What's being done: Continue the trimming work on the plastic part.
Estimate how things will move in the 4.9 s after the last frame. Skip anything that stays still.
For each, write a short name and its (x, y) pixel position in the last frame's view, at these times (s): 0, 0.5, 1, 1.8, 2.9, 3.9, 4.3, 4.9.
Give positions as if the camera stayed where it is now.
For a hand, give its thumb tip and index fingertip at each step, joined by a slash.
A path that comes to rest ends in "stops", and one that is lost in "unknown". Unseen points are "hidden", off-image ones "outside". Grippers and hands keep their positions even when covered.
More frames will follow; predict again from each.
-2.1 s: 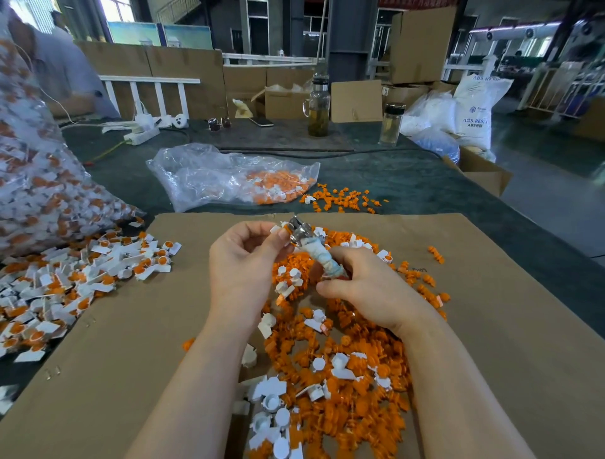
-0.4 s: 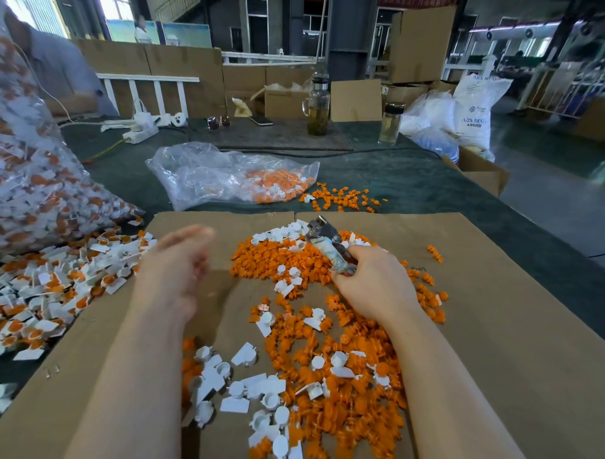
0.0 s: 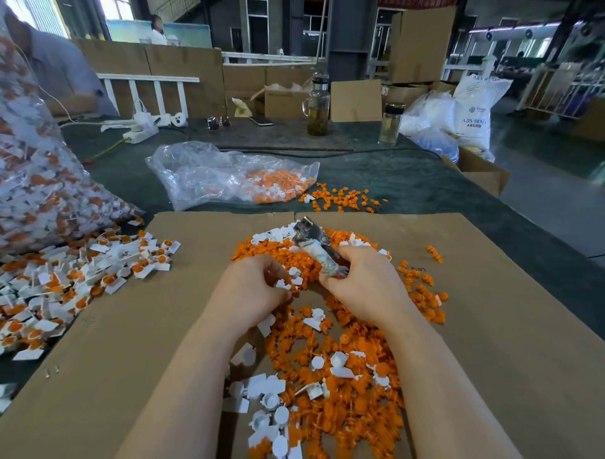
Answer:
metal pliers with taped handle: (317, 248) (289, 287) (317, 245) (337, 222) (321, 227) (310, 250) (311, 249) (336, 241)
small white and orange plastic part: (282, 285) (277, 269) (271, 253) (309, 241) (291, 238) (280, 227) (268, 232) hidden
left hand: (292, 290)/(288, 277) (250, 263)/(261, 265) (267, 246)/(264, 247) (309, 244)/(306, 241) (295, 235)/(292, 235) (280, 230)/(279, 228) (261, 235)/(262, 232) (122, 258)/(131, 250)
right hand: (317, 271)/(325, 270) (294, 305)/(302, 298) (310, 268)/(318, 261) (315, 238)/(326, 232) (310, 255)/(310, 245) (313, 283)/(303, 284) (311, 275)/(308, 273) (332, 259)/(344, 269)

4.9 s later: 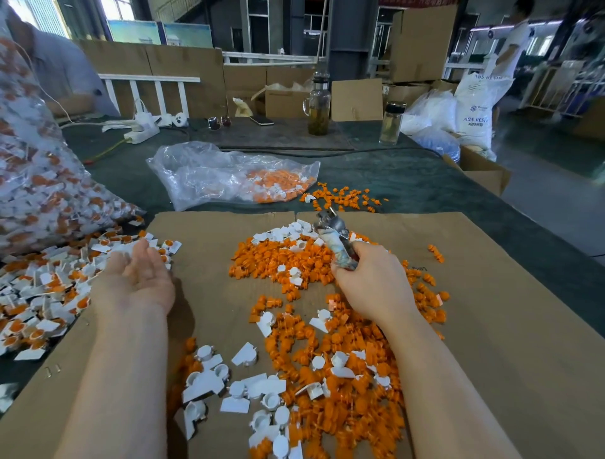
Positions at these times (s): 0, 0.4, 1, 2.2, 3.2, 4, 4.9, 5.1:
metal pliers with taped handle: (337, 240) (331, 242) (326, 240) (339, 225) (336, 224) (332, 224) (328, 224) (324, 226)
small white and orange plastic part: (295, 276) (295, 276) (307, 267) hidden (299, 244) (303, 244) (310, 244) (308, 243)
left hand: (123, 258)/(131, 250) (304, 293)/(295, 286) (309, 268)/(310, 264) (289, 262)/(290, 253) (300, 247)/(295, 240) (307, 247)/(299, 245) (314, 246)/(309, 242) (307, 245)/(304, 243)
right hand: (333, 259)/(345, 269) (329, 260)/(340, 271) (312, 259)/(321, 264) (328, 245)/(333, 239) (320, 239)/(329, 236) (317, 241)/(329, 247) (314, 244)/(321, 243) (314, 249)/(317, 245)

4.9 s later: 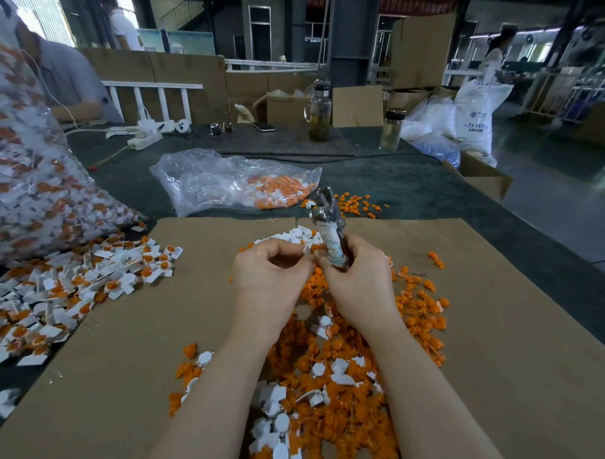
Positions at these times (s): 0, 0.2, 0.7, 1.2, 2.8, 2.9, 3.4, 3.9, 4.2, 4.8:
metal pliers with taped handle: (329, 231) (324, 233) (328, 232) (318, 256) (338, 245) (339, 246) (320, 265) (306, 282) (322, 251) (339, 232)
small white and orange plastic part: (311, 251) (309, 250) (294, 246) (285, 236) hidden hidden hidden hidden hidden hidden
small white and orange plastic part: hidden hidden hidden hidden hidden hidden (285, 307) (288, 303) (285, 297) (290, 253)
left hand: (315, 252)/(310, 249) (308, 252)/(305, 250) (298, 247)/(295, 249) (286, 239)/(285, 240) (194, 226)/(195, 223) (261, 273)/(255, 252) (289, 315)/(284, 298) (296, 311)/(287, 287) (297, 305)/(300, 292) (305, 259)/(300, 247)
right hand: (315, 251)/(322, 249) (315, 256)/(318, 252) (318, 260)/(317, 249) (309, 288)/(317, 287) (330, 265)/(337, 269) (332, 266)/(340, 270) (321, 285)/(330, 285) (313, 298)/(315, 286) (320, 271)/(324, 262) (318, 252)/(328, 238)

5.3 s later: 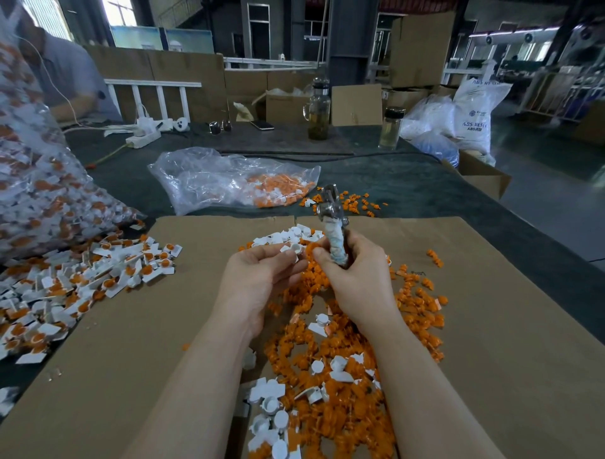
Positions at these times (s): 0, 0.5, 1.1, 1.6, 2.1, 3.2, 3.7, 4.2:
metal pliers with taped handle: (334, 228) (338, 226) (338, 229) (326, 232) (327, 250) (316, 254) (335, 242) (350, 237)
small white and orange plastic part: (289, 249) (304, 249) (311, 244) (308, 242) (294, 235) (284, 232) hidden hidden
left hand: (294, 254)/(294, 250) (308, 253)/(303, 250) (315, 248)/(306, 244) (308, 243)/(302, 244) (290, 236)/(287, 236) (287, 235)/(287, 232) (171, 246)/(175, 238) (192, 223)/(196, 221)
right hand: (315, 248)/(317, 239) (316, 241)/(323, 238) (317, 243)/(326, 244) (312, 251)/(315, 236) (316, 279)/(316, 272) (320, 284)/(313, 283) (326, 260)/(331, 263) (338, 255)/(346, 262)

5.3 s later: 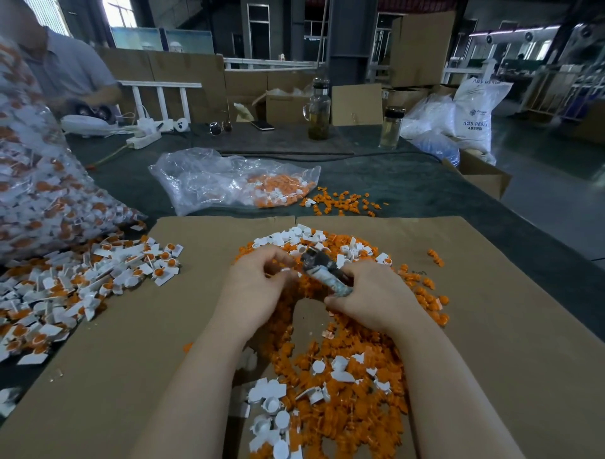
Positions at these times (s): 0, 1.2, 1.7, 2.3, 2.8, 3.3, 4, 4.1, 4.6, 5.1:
metal pliers with taped handle: (324, 274) (340, 229) (339, 229) (340, 229) (331, 228) (331, 238) (323, 257) (321, 256) stops
small white and orange plastic part: (288, 272) (300, 250) (308, 246) (311, 243) (309, 242) (294, 241) (290, 235) stops
left hand: (297, 267)/(298, 264) (304, 255)/(297, 251) (309, 251)/(308, 250) (313, 251)/(307, 246) (308, 247)/(305, 248) (298, 241)/(294, 244) (292, 238)/(293, 240) stops
right hand: (320, 295)/(340, 291) (319, 247)/(322, 242) (317, 242)/(326, 243) (317, 242)/(327, 246) (314, 244)/(321, 241) (317, 263)/(319, 258) (314, 286)/(318, 281) (315, 285)/(313, 281) stops

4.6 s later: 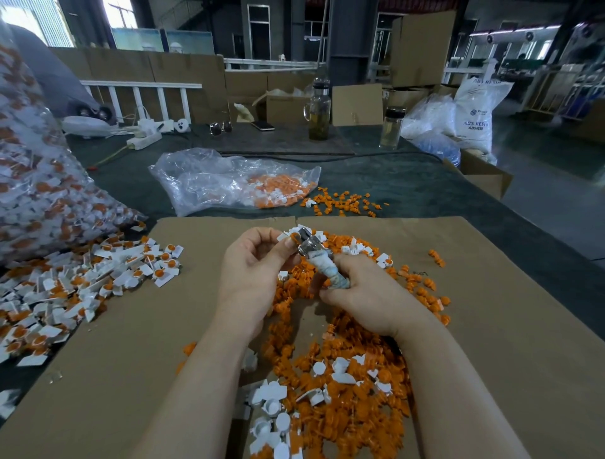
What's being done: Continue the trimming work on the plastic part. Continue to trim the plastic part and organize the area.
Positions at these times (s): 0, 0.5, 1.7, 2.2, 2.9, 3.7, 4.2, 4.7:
metal pliers with taped handle: (320, 258) (319, 257) (313, 253) (293, 248) (349, 241) (320, 244) (296, 247) (335, 250)
left hand: (291, 240)/(291, 242) (291, 239)/(292, 240) (326, 276)/(316, 250) (312, 256)/(299, 252) (301, 280)/(259, 245) (300, 298)/(277, 247) (303, 307)/(289, 249) (326, 299)/(326, 272)
right hand: (315, 289)/(314, 283) (316, 284)/(313, 284) (313, 278)/(316, 270) (310, 283)/(303, 251) (361, 270)/(367, 271) (332, 267)/(328, 251) (305, 275)/(301, 257) (351, 277)/(352, 272)

